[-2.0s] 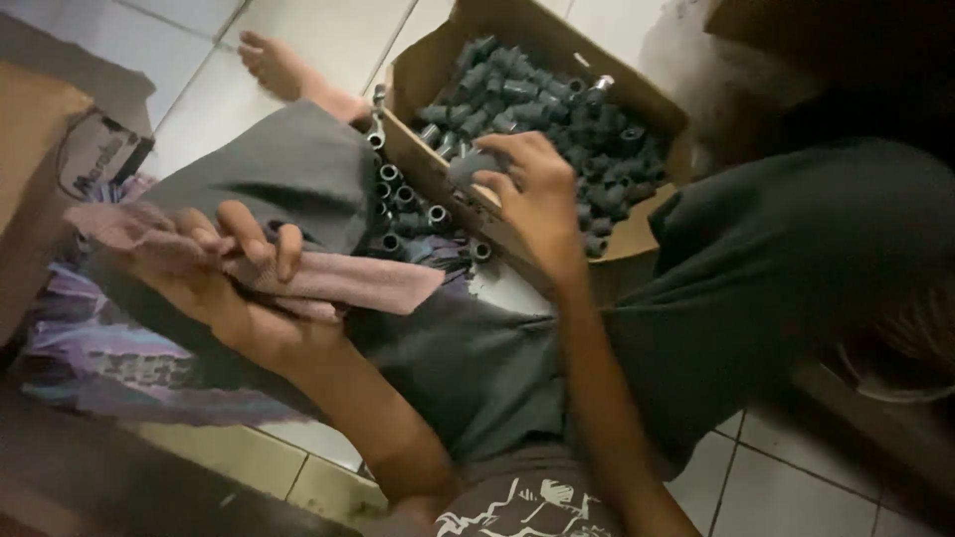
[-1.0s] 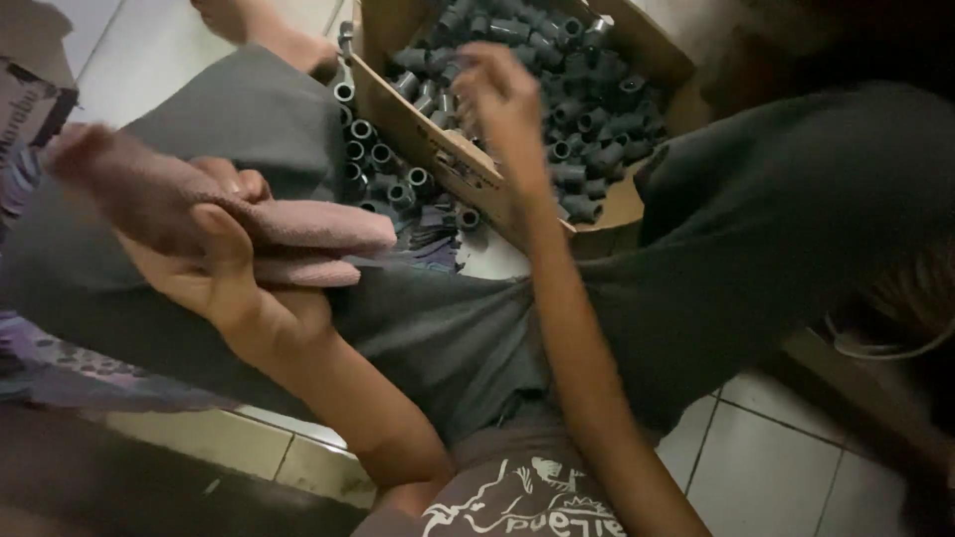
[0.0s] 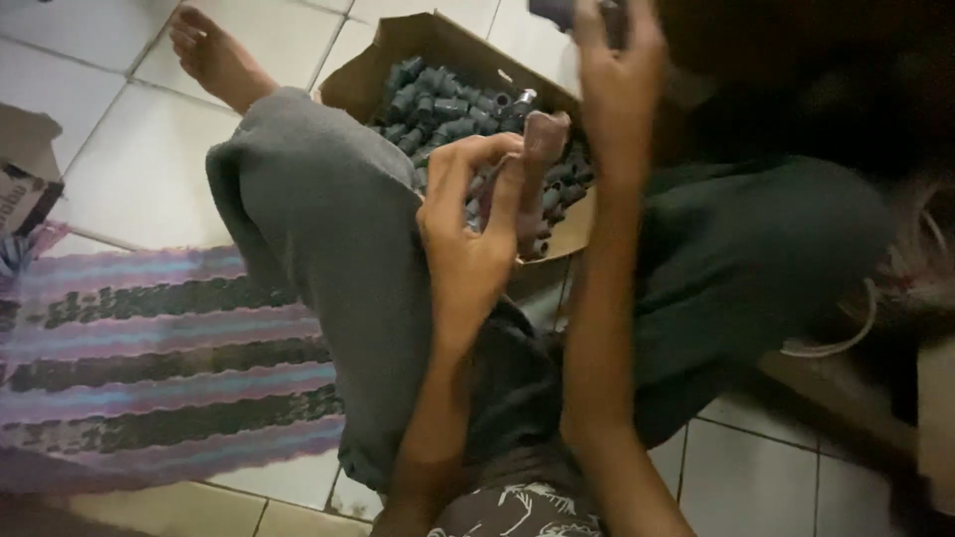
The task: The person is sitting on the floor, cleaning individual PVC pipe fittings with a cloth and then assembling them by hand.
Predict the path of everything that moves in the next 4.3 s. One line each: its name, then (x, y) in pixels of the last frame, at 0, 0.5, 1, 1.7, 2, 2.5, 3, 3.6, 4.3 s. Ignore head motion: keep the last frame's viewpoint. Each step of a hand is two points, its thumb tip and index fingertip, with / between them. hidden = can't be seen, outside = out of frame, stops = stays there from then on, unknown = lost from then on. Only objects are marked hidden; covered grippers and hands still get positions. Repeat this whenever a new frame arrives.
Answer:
pink cloth: (534, 164) (603, 185) (584, 235) (590, 278) (597, 262) (581, 237) (579, 231) (558, 205) (568, 222)
gray PVC pipe fitting: (575, 13) (637, 175) (664, 178) (584, 216) (592, 191) (587, 180) (583, 180) (579, 164) (580, 175)
left hand: (511, 164)/(519, 153) (601, 176)/(609, 162) (636, 198)/(619, 208) (602, 235)/(595, 214) (599, 211)/(617, 172) (578, 185)/(599, 156) (575, 187)/(596, 147) (564, 173)/(586, 134) (569, 180)/(591, 128)
right hand: (581, 11)/outside (681, 154)/(654, 149) (688, 175)/(656, 151) (627, 224)/(589, 191) (615, 191)/(601, 158) (594, 172)/(612, 149) (590, 184)/(610, 150) (582, 188)/(602, 137) (571, 200)/(606, 173)

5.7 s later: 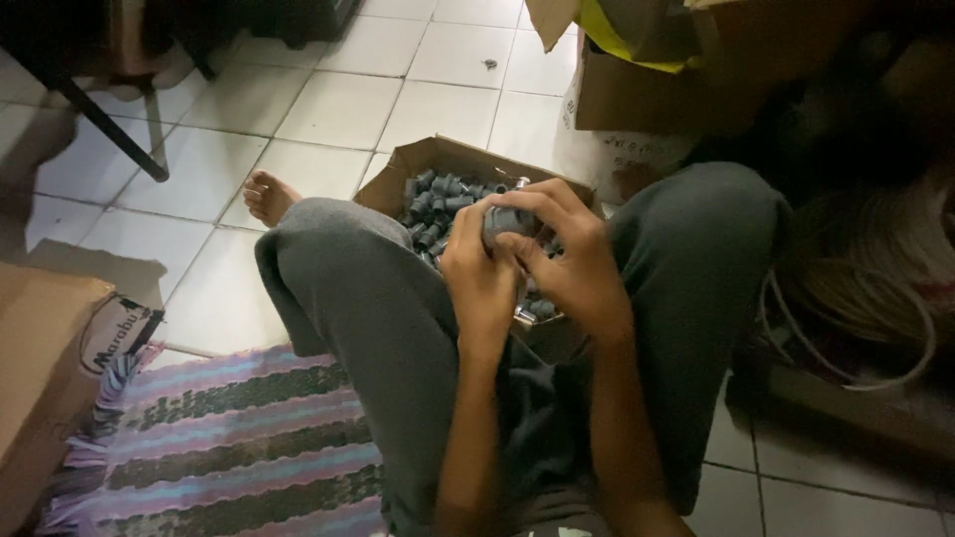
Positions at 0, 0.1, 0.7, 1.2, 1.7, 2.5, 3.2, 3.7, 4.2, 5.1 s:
pink cloth: (516, 272) (517, 275) (533, 282) (536, 253) (521, 251) (531, 238) (538, 259) (541, 265) (544, 260) (514, 247)
gray PVC pipe fitting: (510, 225) (511, 224) (527, 222) (581, 200) (565, 226) (563, 205) (560, 208) (561, 214) (609, 213) (578, 231)
left hand: (499, 230)/(506, 199) (499, 226)/(504, 198) (510, 226)/(504, 194) (520, 217)/(498, 191) (504, 205)/(511, 206) (541, 226)/(522, 188) (538, 236)/(529, 191) (536, 233)/(528, 190) (509, 221)/(514, 198) (484, 215)/(471, 191)
right hand: (495, 229)/(503, 204) (493, 232)/(497, 198) (503, 215)/(536, 208) (602, 190)/(575, 168) (528, 255)/(549, 200) (553, 215)/(559, 179) (564, 227)/(567, 177) (557, 230)/(577, 181) (639, 196)/(623, 203) (553, 245)/(554, 207)

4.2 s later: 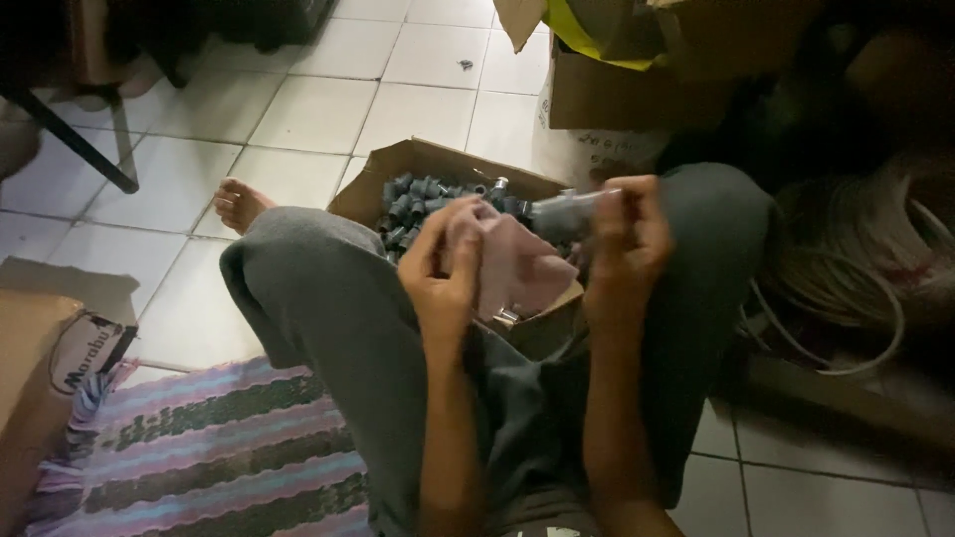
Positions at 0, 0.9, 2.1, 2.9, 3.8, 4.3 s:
pink cloth: (510, 261) (481, 249) (489, 255) (519, 255) (517, 270) (506, 311)
gray PVC pipe fitting: (571, 212) (543, 231) (563, 247) (590, 231) (592, 232) (596, 242)
left hand: (473, 223)/(478, 200) (448, 219)/(435, 194) (481, 220)/(478, 220) (543, 236)/(523, 201) (533, 232)/(532, 219) (531, 240)/(562, 242)
right hand: (599, 195)/(586, 201) (519, 246)/(517, 208) (504, 246)/(503, 229) (534, 216)/(546, 209) (537, 219)/(542, 219) (534, 226)/(540, 229)

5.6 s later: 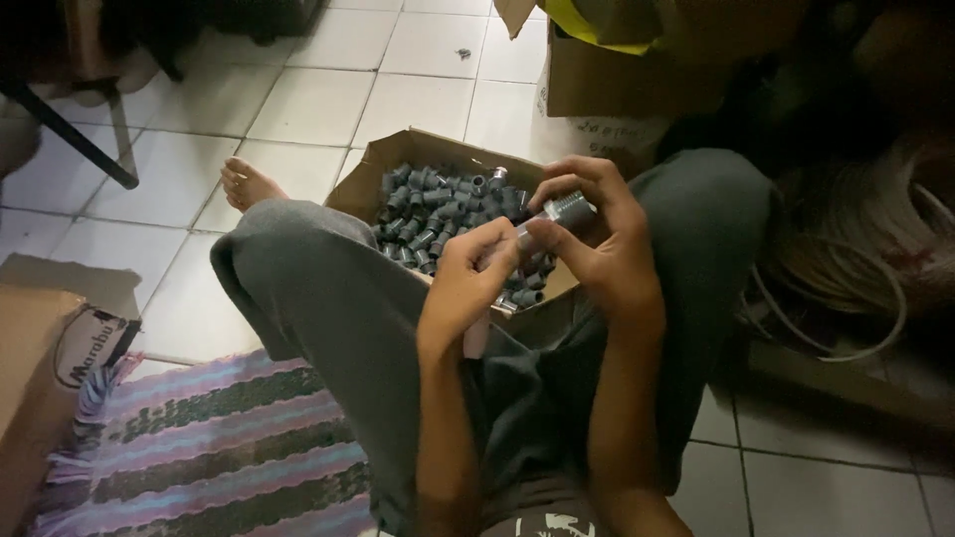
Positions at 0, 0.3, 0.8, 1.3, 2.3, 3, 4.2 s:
pink cloth: (485, 291) (500, 297) (505, 306) (514, 307) (483, 282) (480, 241) (510, 222)
gray PVC pipe fitting: (558, 218) (555, 224) (514, 227) (521, 224) (520, 205) (527, 205) (538, 212)
left hand: (522, 245)/(521, 265) (537, 235)/(546, 252) (523, 232)/(507, 256) (517, 250)/(521, 241) (509, 235)/(485, 199) (490, 219)/(495, 200) (519, 221)/(529, 194)
right hand: (523, 230)/(545, 172) (522, 241)/(534, 184) (535, 225)/(538, 213) (529, 223)/(540, 218) (531, 213)/(540, 206) (543, 210)/(533, 223) (548, 213)/(565, 220)

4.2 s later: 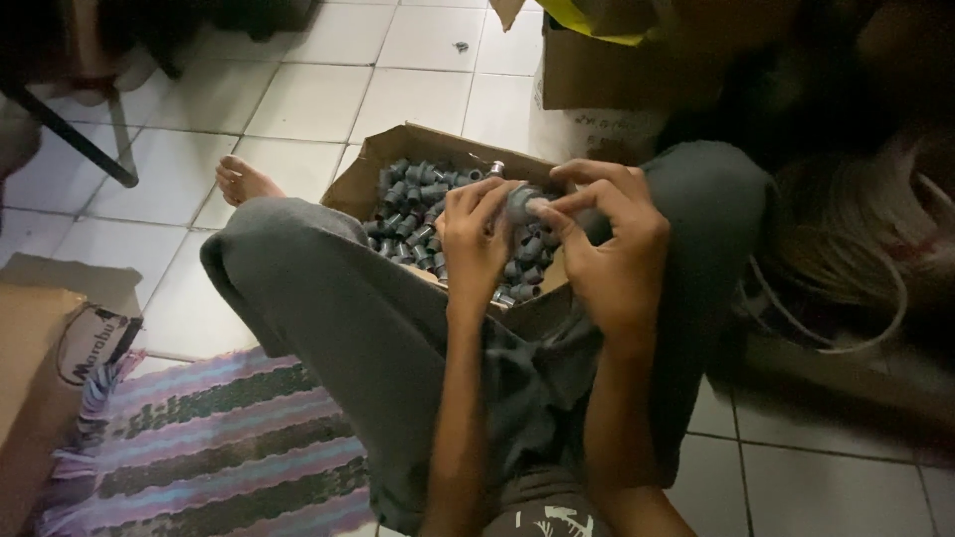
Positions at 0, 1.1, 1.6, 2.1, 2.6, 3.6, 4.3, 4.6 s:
pink cloth: (500, 216) (484, 243) (473, 249) (433, 329) (502, 217) (492, 220) (468, 241) (433, 254)
gray PVC pipe fitting: (525, 206) (494, 183) (484, 191) (479, 187) (499, 172) (451, 223) (326, 232) (346, 290)
left hand: (509, 215)/(519, 188) (495, 208)/(477, 184) (502, 209)/(480, 181) (461, 232)/(444, 206) (521, 223)/(492, 170) (422, 216)/(439, 211) (306, 257)/(318, 212) (350, 289)/(343, 288)
right hand: (533, 207)/(550, 214) (533, 187)/(448, 168) (499, 228)/(437, 182) (442, 414)/(377, 341) (431, 283)/(428, 199) (542, 198)/(475, 151) (468, 207)/(441, 208) (429, 221)/(403, 223)

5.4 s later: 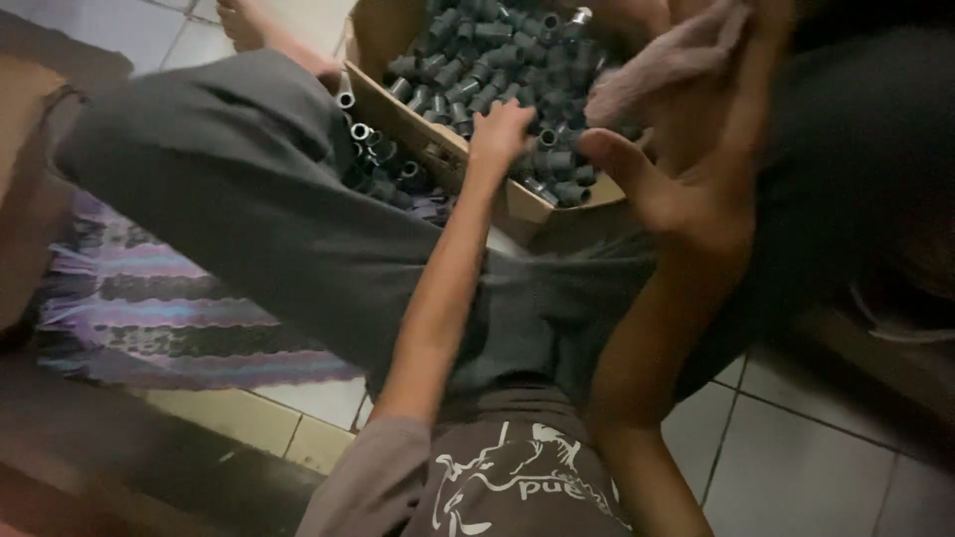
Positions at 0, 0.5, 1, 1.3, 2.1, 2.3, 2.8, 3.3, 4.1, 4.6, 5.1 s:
pink cloth: (664, 67) (682, 83) (699, 83) (632, 177) (571, 167) (561, 176) (576, 167) (553, 168) (558, 173) (571, 124) (538, 174)
gray PVC pipe fitting: hidden hidden outside (534, 20) (517, 25) (510, 32) (539, 51) (520, 48) (521, 43) (492, 81) (471, 88)
left hand: (523, 128)/(529, 110) (555, 133)/(555, 116) (581, 4)/(575, 4) (489, 27)/outside (457, 29)/outside (448, 34)/outside (475, 67)/(459, 33) (449, 61)/(427, 64) (451, 56)/(428, 43) (510, 49)/(547, 24) (543, 53)/(543, 39)
right hand: (588, 148)/(752, 21) (665, 108)/(637, 71) (698, 55)/(694, 18) (672, 57)/(661, 3) (579, 66)/(575, 42) (568, 78)/(553, 60) (599, 63)/(617, 42) (578, 75)/(558, 65) (598, 71)/(583, 44) (591, 67)/(606, 30) (560, 77)/(552, 37)

